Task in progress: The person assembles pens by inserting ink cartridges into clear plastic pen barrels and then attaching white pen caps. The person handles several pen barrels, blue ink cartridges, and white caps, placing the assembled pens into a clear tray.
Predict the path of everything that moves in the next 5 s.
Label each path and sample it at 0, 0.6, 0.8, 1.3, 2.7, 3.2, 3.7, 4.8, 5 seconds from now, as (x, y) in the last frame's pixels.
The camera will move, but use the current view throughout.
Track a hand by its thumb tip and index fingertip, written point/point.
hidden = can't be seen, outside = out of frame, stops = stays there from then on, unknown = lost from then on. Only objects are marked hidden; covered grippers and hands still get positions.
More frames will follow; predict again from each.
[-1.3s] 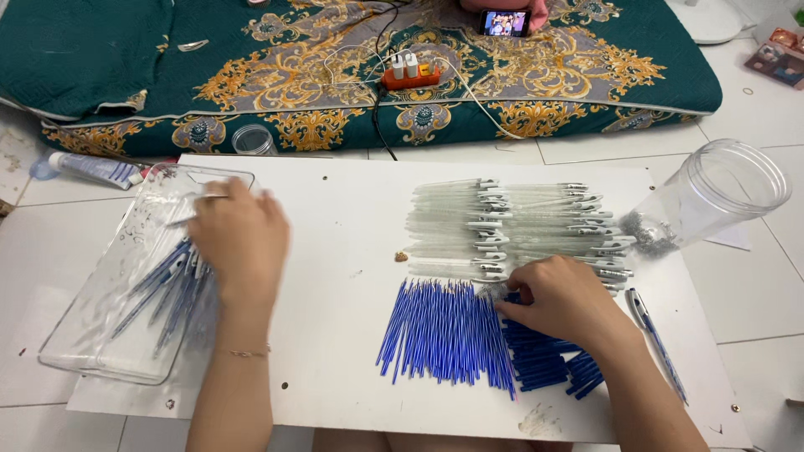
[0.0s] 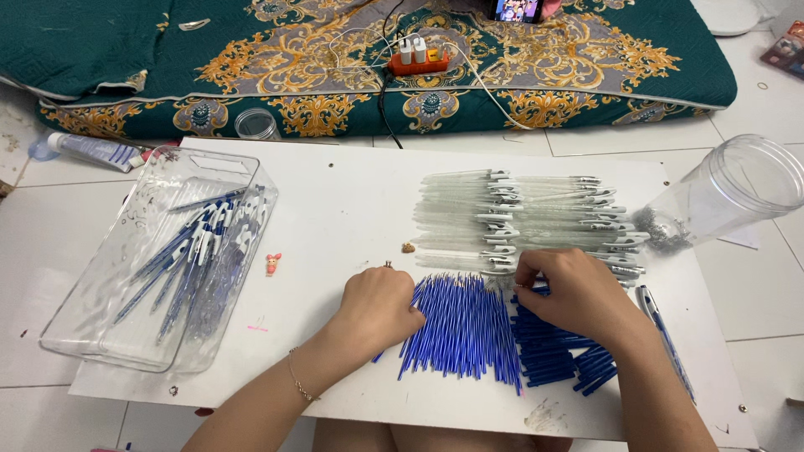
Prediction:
blue ink cartridge: hidden (409, 299) (411, 298) hidden (441, 267) (443, 263) (444, 266) (460, 273) (472, 328)
left hand: (405, 309)/(394, 313) (396, 305)/(391, 307) (401, 306)/(392, 314) (433, 294)/(428, 294) (444, 271)/(442, 267) (444, 267)/(442, 266) (445, 267)/(443, 266) (462, 279)/(467, 263) (459, 281)/(487, 270)
right hand: (524, 289)/(527, 290) (519, 281)/(521, 287) (518, 280)/(520, 287) (490, 269)/(481, 271) (503, 249)/(501, 231) (505, 242)/(501, 235) (506, 246)/(499, 232) (480, 266)/(473, 262) (485, 271)/(478, 280)

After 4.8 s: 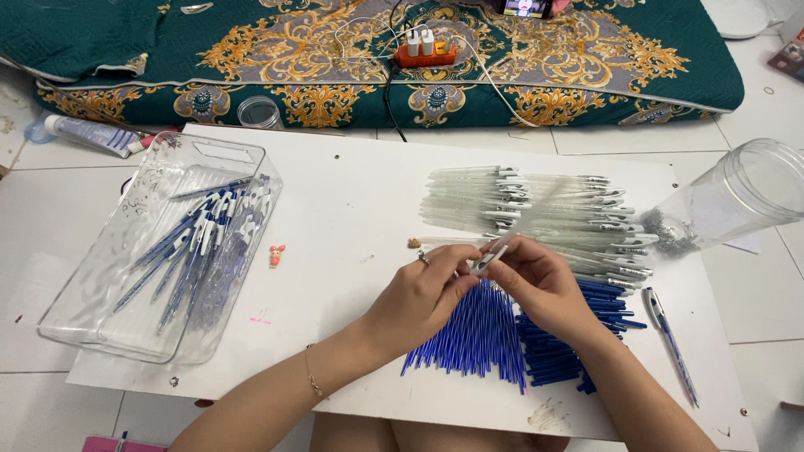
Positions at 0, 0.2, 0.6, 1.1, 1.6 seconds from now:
blue ink cartridge: (472, 269) (484, 325) (507, 319) hidden hidden
clear pen barrel with white clip: (501, 244) (499, 237) (478, 289) (444, 274) (436, 271)
left hand: (474, 275)/(480, 259) (472, 278)/(501, 267) (484, 295)/(495, 278) (472, 282)/(465, 272) (463, 270)/(484, 250)
right hand: (491, 263)/(484, 258) (496, 267)/(488, 277) (489, 288)/(489, 305) (558, 329)/(545, 321) (538, 288)/(541, 289)

